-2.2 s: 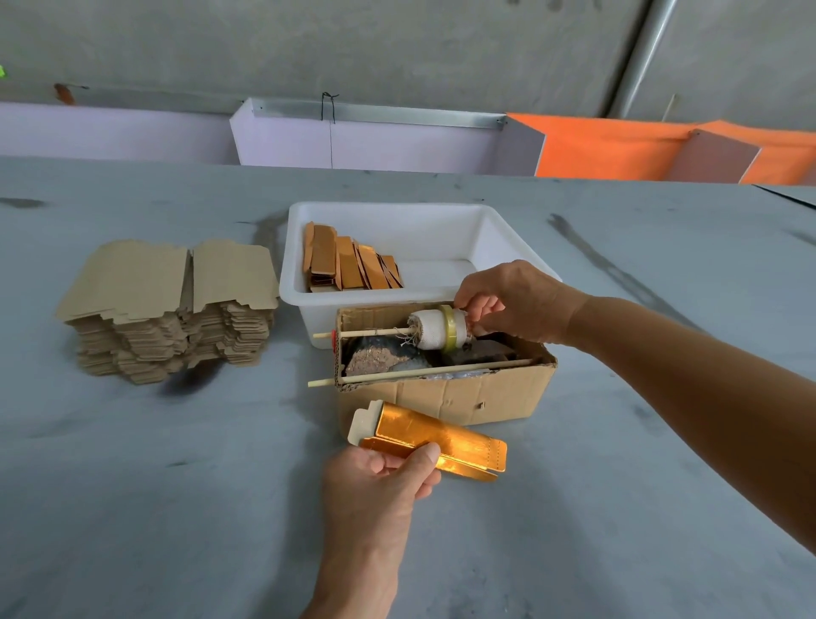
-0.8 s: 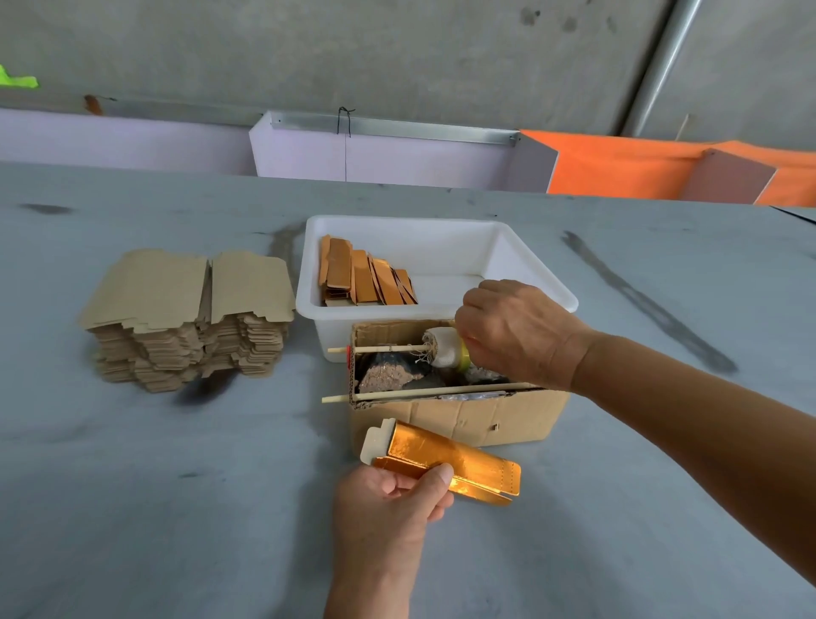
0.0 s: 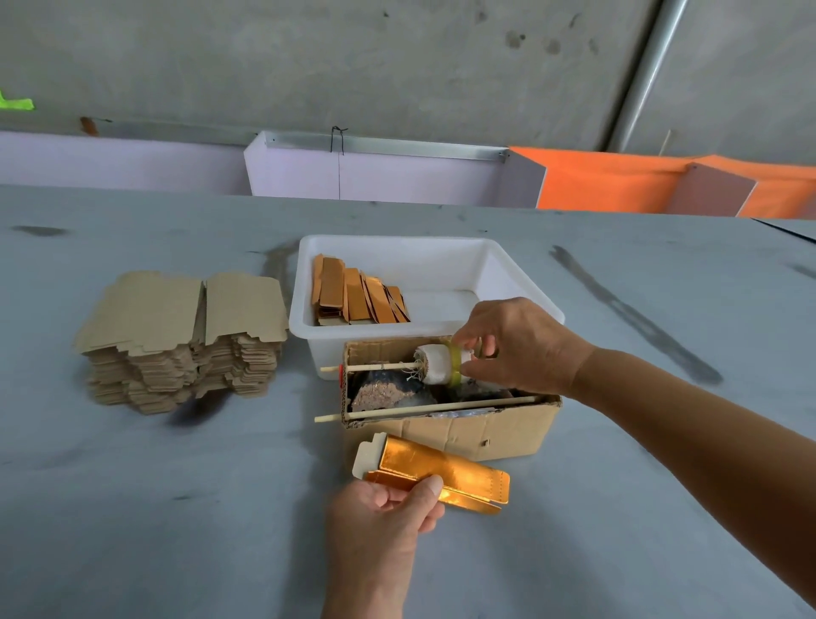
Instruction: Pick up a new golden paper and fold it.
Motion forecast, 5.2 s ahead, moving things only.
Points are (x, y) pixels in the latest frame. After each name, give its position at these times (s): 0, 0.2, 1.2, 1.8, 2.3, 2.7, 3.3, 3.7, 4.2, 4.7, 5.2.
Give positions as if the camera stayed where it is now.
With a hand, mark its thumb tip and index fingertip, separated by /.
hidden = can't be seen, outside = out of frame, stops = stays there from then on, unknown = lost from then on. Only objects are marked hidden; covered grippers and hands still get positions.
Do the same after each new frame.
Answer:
right hand: (458, 359)/(446, 334) (459, 350)/(446, 340) (458, 362)/(461, 360) (460, 339)/(462, 343) (457, 334)/(472, 340) (458, 337)/(449, 338) (462, 356)/(454, 342) (441, 373)/(435, 317) (451, 333)/(438, 328) (438, 370)/(425, 322) (462, 332)/(449, 331)

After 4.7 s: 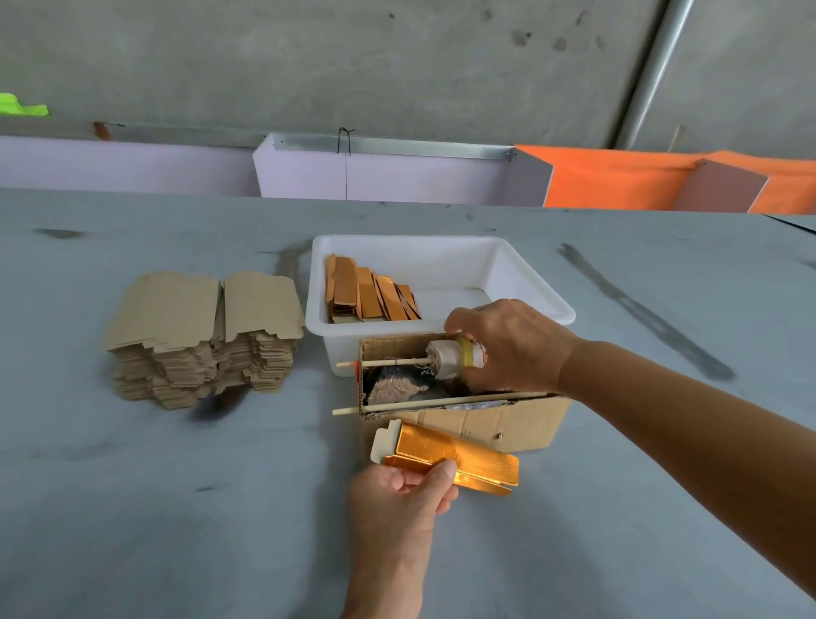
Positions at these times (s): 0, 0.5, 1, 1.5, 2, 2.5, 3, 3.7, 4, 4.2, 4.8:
golden paper box blank: (446, 457) (446, 458) (446, 459) (447, 460) (447, 462) (447, 461) (447, 459) (433, 446) stops
left hand: (451, 463)/(451, 475) (451, 463)/(451, 479) (453, 464)/(452, 473) (453, 463)/(451, 468) (453, 465)/(454, 476) (454, 464)/(453, 476) (449, 462)/(451, 478) (437, 448)/(435, 456) (439, 449)/(434, 453) (439, 448)/(435, 453) (442, 455)/(440, 463)
right hand: (451, 366)/(438, 320) (474, 329)/(461, 328) (464, 374)/(440, 317) (475, 344)/(464, 331) (473, 352)/(469, 343) (474, 365)/(480, 353) (476, 373)/(475, 340) (481, 369)/(479, 347) (472, 353)/(463, 335) (465, 356)/(452, 338) (462, 346)/(450, 343)

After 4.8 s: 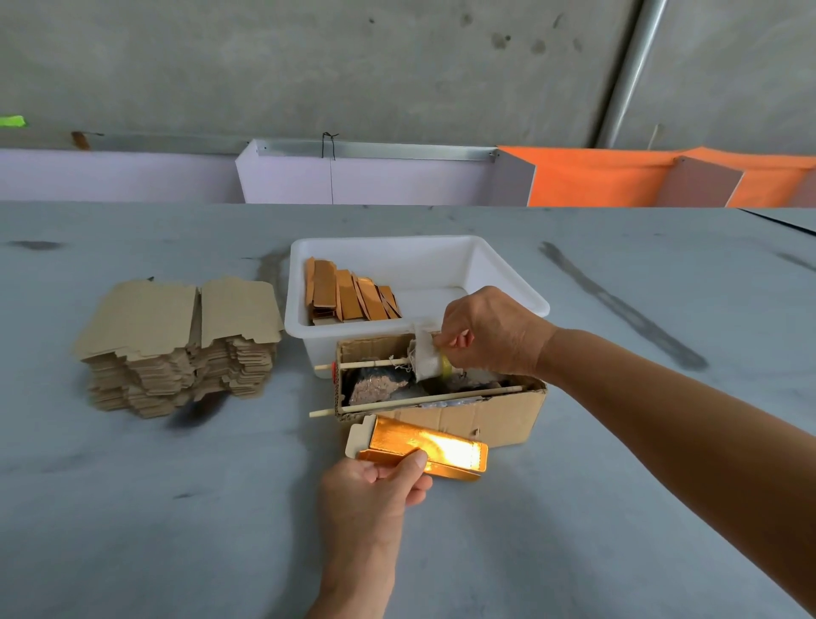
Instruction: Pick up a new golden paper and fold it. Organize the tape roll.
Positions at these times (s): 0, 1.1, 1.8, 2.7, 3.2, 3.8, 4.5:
golden paper box blank: (418, 447) (436, 487) stops
left hand: (420, 452)/(417, 460) (422, 506)/(423, 523) (437, 349)/(436, 344) (449, 366)/(429, 363) (444, 358)/(415, 338) (439, 355)/(425, 360) (446, 364)/(440, 322)
right hand: (438, 344)/(427, 342) (466, 352)/(454, 343) (445, 347)/(456, 357) (447, 358)/(441, 345) (452, 334)/(442, 339) (449, 350)/(448, 345) (455, 364)/(454, 347)

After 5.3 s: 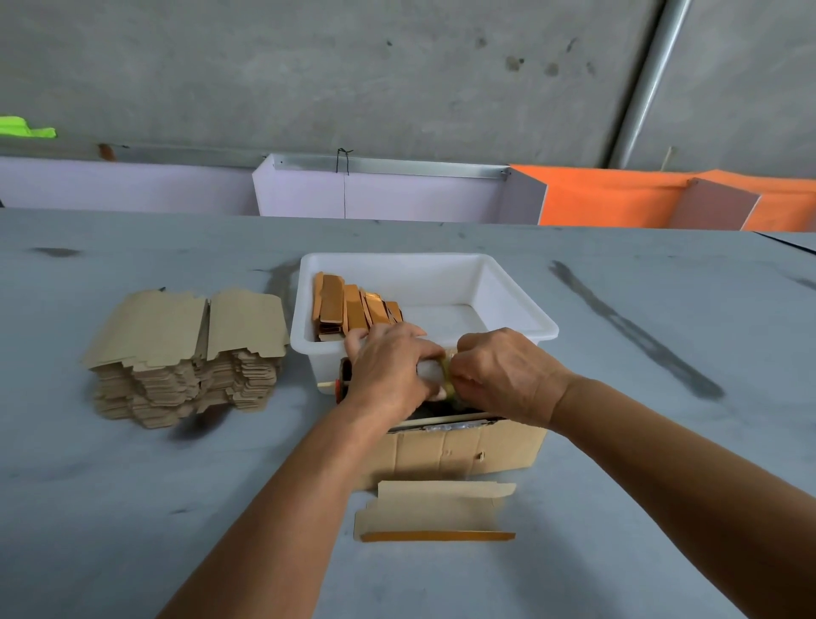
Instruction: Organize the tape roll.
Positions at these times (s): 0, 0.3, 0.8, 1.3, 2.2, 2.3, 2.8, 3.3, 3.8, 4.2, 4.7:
right hand: (466, 377)/(482, 386) (458, 359)/(468, 376) (449, 357)/(452, 365) (442, 359)/(462, 366) (452, 354)/(463, 360) (450, 348)/(465, 359) (430, 351)/(458, 340) (432, 363)/(460, 366) (465, 348)/(472, 353) (448, 380)/(452, 367) (457, 363)/(459, 371)

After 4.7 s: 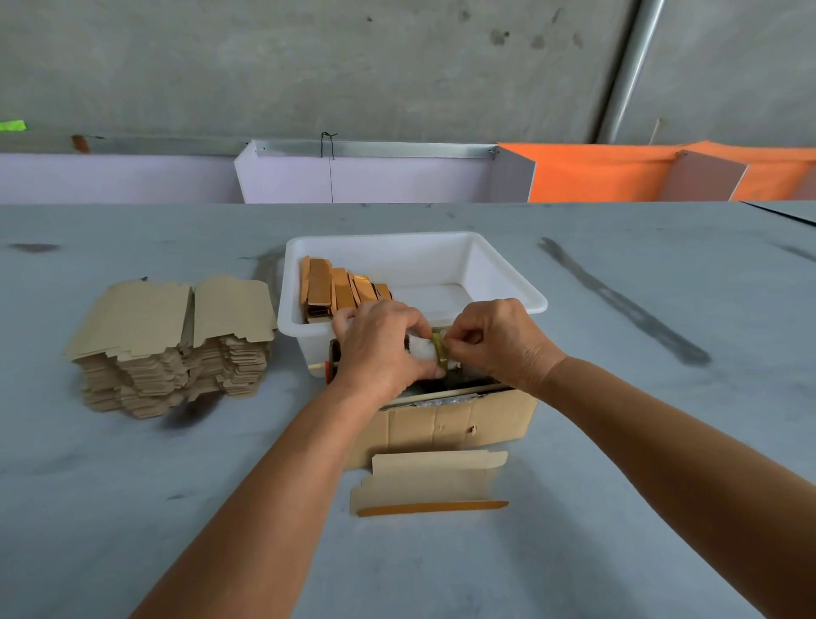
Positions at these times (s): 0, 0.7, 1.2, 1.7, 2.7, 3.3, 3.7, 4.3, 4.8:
right hand: (447, 340)/(450, 347) (422, 336)/(447, 341) (437, 319)/(444, 327) (485, 346)/(464, 339) (475, 337)/(462, 328) (456, 329)/(447, 332) (443, 342)/(441, 339) (444, 342)/(448, 345) (448, 347)/(452, 347)

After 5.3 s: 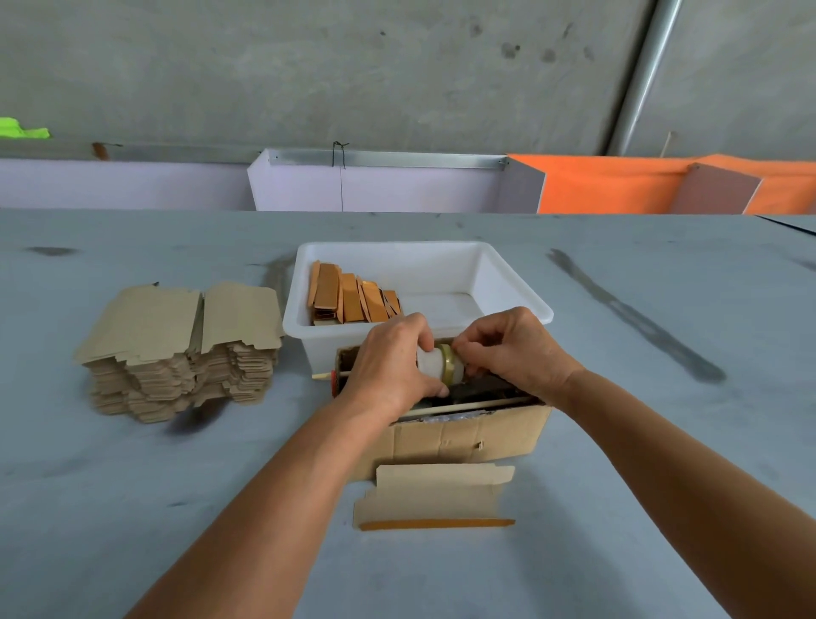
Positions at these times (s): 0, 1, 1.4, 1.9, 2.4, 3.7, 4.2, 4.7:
left hand: (451, 388)/(432, 346) (453, 389)/(432, 346) (449, 379)/(434, 343) (456, 382)/(437, 346) (454, 377)/(442, 346) (454, 377)/(440, 347) (451, 380)/(438, 344) (435, 367)/(435, 339)
right hand: (460, 351)/(455, 358) (451, 368)/(456, 372) (438, 356)/(452, 361) (443, 331)/(448, 336) (451, 357)/(448, 361) (449, 349)/(454, 363) (456, 346)/(452, 349) (463, 360)/(461, 360)

